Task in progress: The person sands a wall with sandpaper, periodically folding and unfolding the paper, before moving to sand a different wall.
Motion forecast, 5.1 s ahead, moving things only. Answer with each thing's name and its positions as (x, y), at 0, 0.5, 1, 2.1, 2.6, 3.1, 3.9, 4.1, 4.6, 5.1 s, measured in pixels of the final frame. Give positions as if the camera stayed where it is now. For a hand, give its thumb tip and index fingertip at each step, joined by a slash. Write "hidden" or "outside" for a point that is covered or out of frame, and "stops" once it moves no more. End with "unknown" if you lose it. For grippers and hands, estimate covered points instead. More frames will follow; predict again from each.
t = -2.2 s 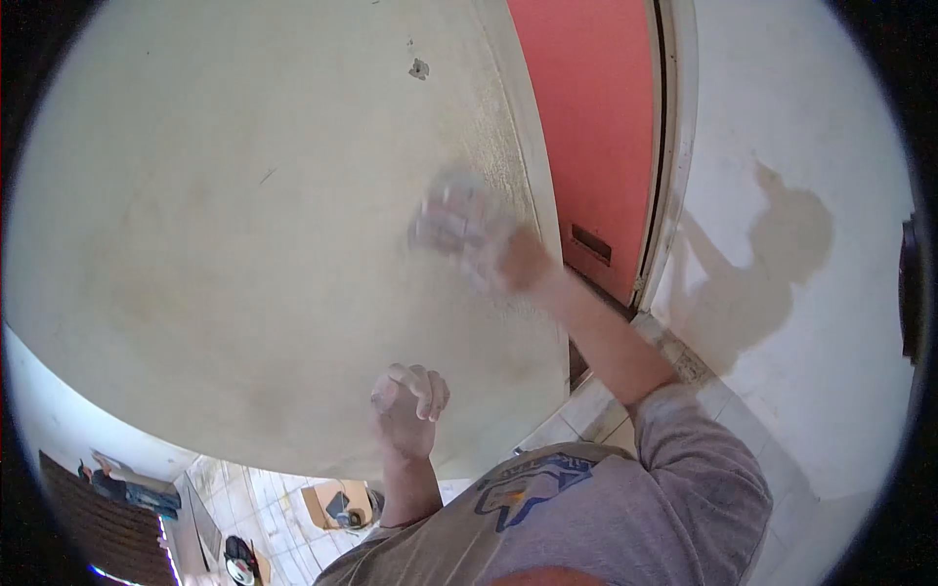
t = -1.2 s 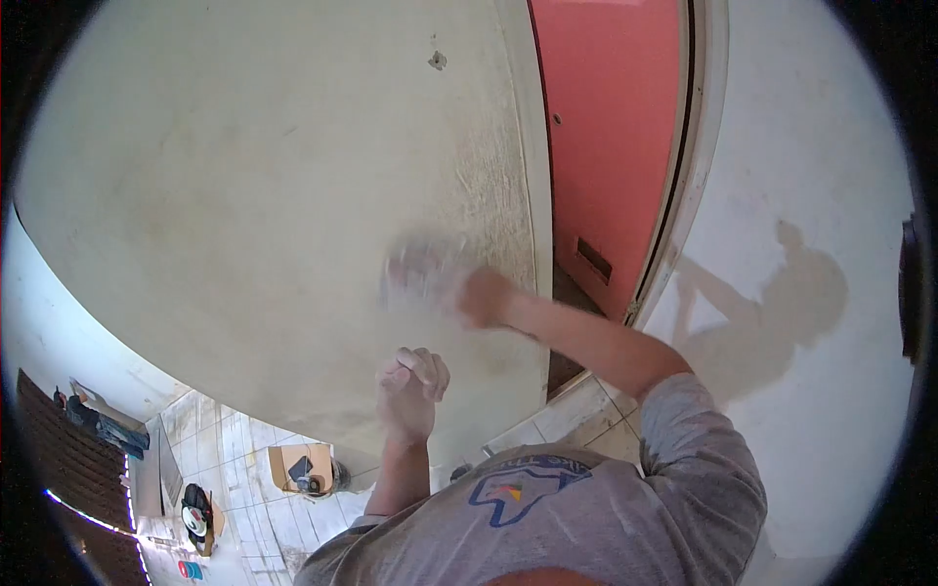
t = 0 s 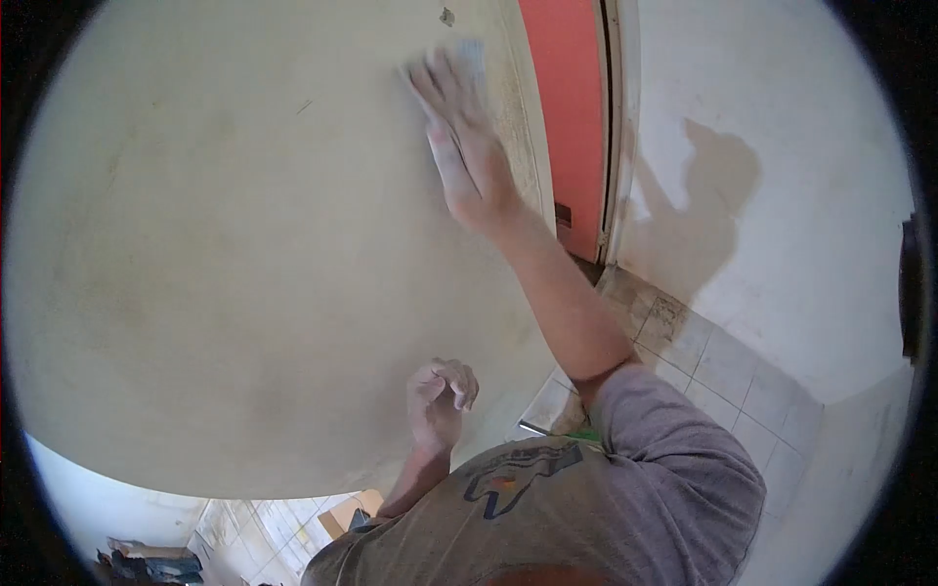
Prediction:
sheet of sandpaper: (447, 81) (445, 165) (507, 155) (588, 330) (525, 275) (531, 273) (540, 251) (525, 232) (673, 406) (673, 406)
left hand: (436, 375)/(455, 394) (422, 378)/(448, 395) (425, 379)/(454, 391) (580, 485)/(588, 489) (475, 507)/(487, 510) (444, 472)/(452, 480) (544, 398)/(554, 410) (548, 372)/(562, 384) (525, 372)/(540, 382) (614, 408)/(613, 422)
right hand: (432, 128)/(418, 76) (437, 221)/(411, 169) (510, 195)/(488, 156) (584, 365)/(569, 338) (515, 341)/(490, 246) (530, 309)/(518, 276) (525, 289)/(521, 256) (524, 273)/(512, 244) (612, 328)/(611, 306) (635, 402)/(644, 379)

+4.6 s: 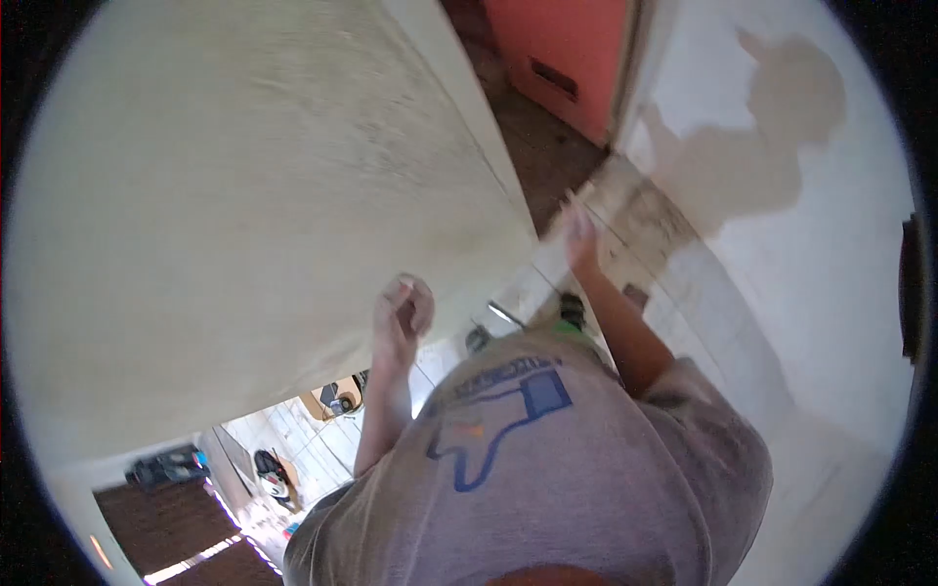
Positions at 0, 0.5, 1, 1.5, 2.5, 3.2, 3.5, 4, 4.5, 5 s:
sheet of sandpaper: (635, 297) (635, 297) (635, 297) (672, 291) (492, 306) (447, 335) (432, 327) (431, 148) (454, 176) (485, 215)
left hand: (397, 282)/(421, 292) (548, 320)/(548, 333) (601, 308)/(601, 321) (579, 309)/(569, 302) (496, 321)/(494, 290) (432, 335)/(451, 303) (415, 338)/(412, 288) (275, 307)/(252, 288) (286, 304)/(281, 295) (283, 309)/(282, 307)
right hand: (566, 221)/(570, 195) (564, 325)/(583, 299) (615, 359)/(622, 359) (640, 324)/(641, 329) (527, 292)/(531, 263) (472, 331)/(484, 284) (426, 335)/(417, 281) (424, 155)/(448, 112) (444, 182)/(466, 150) (480, 207)/(495, 187)

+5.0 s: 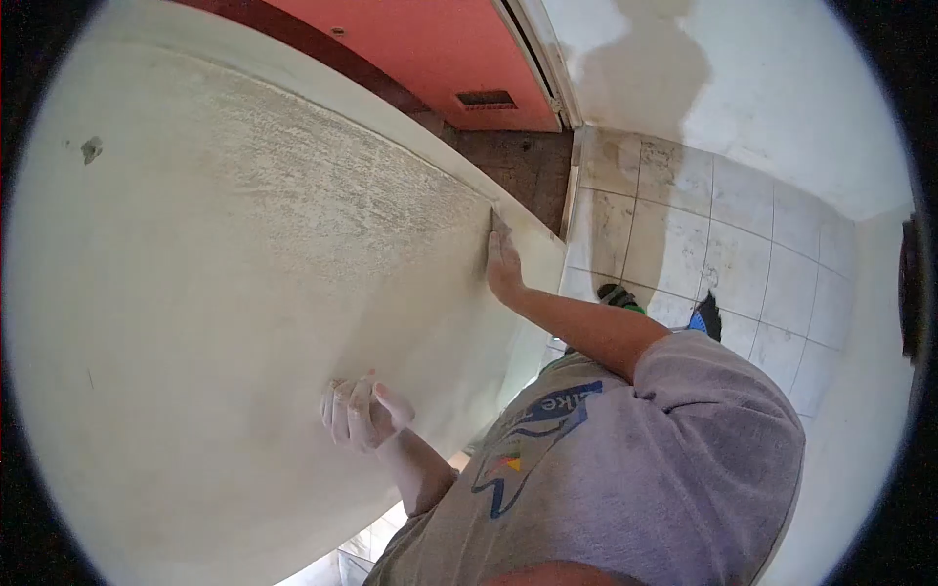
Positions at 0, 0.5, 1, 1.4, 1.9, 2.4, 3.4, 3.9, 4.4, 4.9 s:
sheet of sandpaper: (497, 231) (384, 213) (528, 237) (547, 313) (592, 264) (596, 207) (275, 257) (427, 214) (284, 181) (473, 293)
left hand: (370, 380)/(369, 381) (369, 378)/(370, 378) (388, 366)/(389, 370) (503, 317)/(525, 301) (586, 257)/(576, 234) (600, 184)/(565, 168) (281, 228)/(240, 234) (441, 196)/(402, 205) (304, 154)/(263, 158) (488, 286)/(468, 293)
right hand: (490, 230)/(492, 209) (386, 250)/(348, 225) (526, 227)/(528, 226) (519, 306)/(522, 309) (574, 238)/(564, 241) (602, 177)/(576, 165) (519, 154)/(519, 167) (531, 136)/(532, 148) (516, 136)/(510, 147) (552, 132)/(549, 144)

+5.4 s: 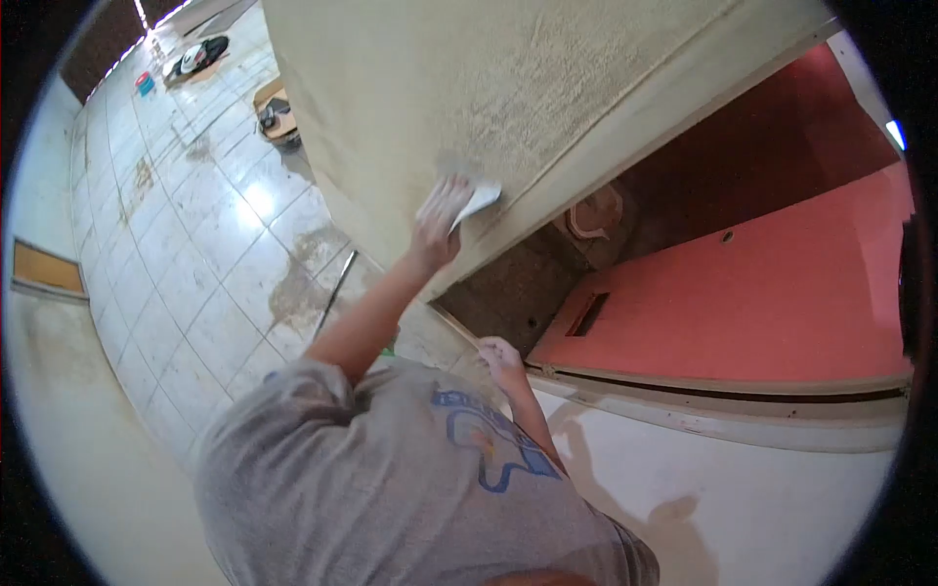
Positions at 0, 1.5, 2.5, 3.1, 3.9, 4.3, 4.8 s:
sheet of sandpaper: (469, 193) (328, 347) (362, 176) (377, 194) (339, 246) (336, 217) (344, 206)
left hand: (456, 210)/(468, 186) (307, 361)/(324, 351) (340, 178)/(380, 153) (341, 195)/(392, 185) (312, 205)/(339, 186) (334, 181)/(356, 174) (352, 179)/(379, 162)
right hand: (482, 350)/(477, 341) (324, 359)/(344, 355) (350, 181)/(365, 187) (384, 206)/(395, 210) (359, 244)/(374, 227) (330, 214)/(356, 198) (351, 211)/(372, 189)

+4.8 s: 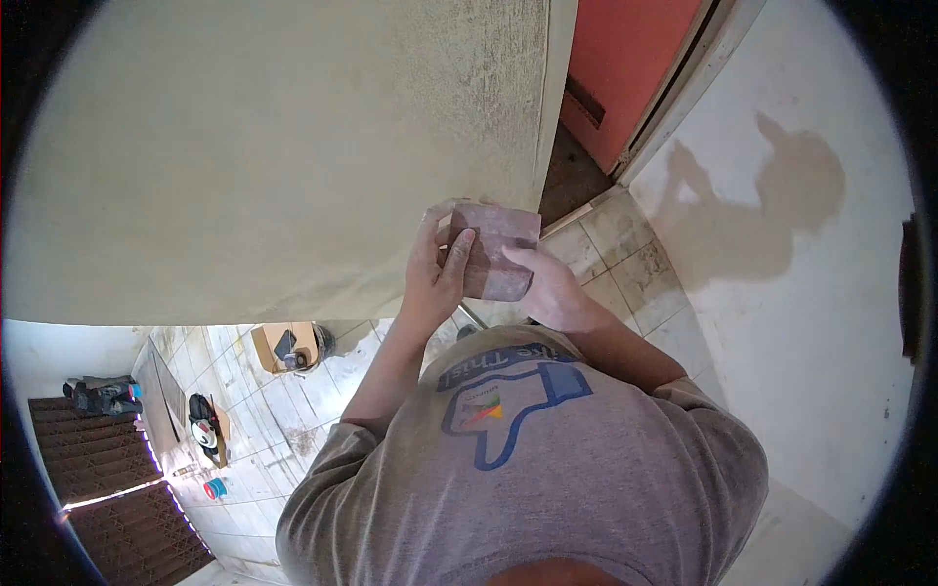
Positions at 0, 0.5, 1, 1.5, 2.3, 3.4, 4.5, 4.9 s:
sheet of sandpaper: (495, 249) (712, 69) (545, 222) (548, 16) (481, 31) (551, 177) (580, 91) (540, 213)
left hand: (468, 234)/(458, 202) (438, 269)/(431, 245) (445, 263)/(442, 251) (419, 237)/(424, 217) (395, 248)/(412, 232) (449, 123)/(402, 71) (418, 190)/(401, 166) (438, 206)/(439, 197)
right hand: (511, 238)/(483, 219) (683, 82)/(690, 44) (543, 227)/(542, 198) (535, 51)/(542, 4) (452, 81)/(466, 38) (546, 179)/(563, 159) (547, 131)/(559, 82) (546, 218)/(548, 209)

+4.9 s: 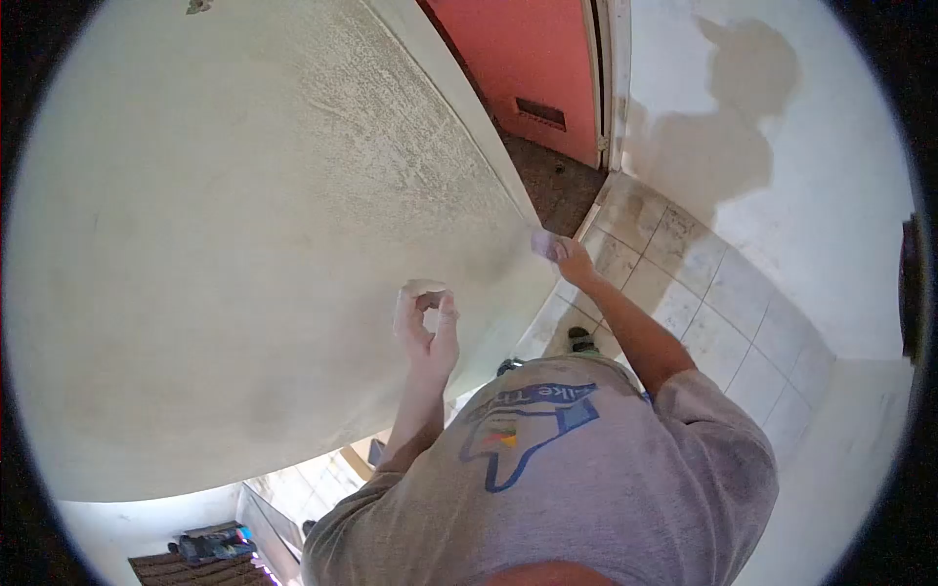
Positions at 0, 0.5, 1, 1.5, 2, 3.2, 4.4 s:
sheet of sandpaper: (547, 245) (545, 246) (509, 250) (478, 64) (357, 148) (376, 168) (364, 32)
left hand: (444, 296)/(440, 289) (526, 239)/(545, 233) (499, 256)/(504, 240) (366, 317)/(360, 273) (374, 363)/(371, 310) (380, 366)/(388, 341) (331, 313)/(348, 309)
right hand: (554, 247)/(553, 237) (561, 220)/(549, 203) (523, 221)/(504, 196) (500, 145)/(466, 85) (365, 171)/(362, 153) (356, 157)/(351, 124) outside

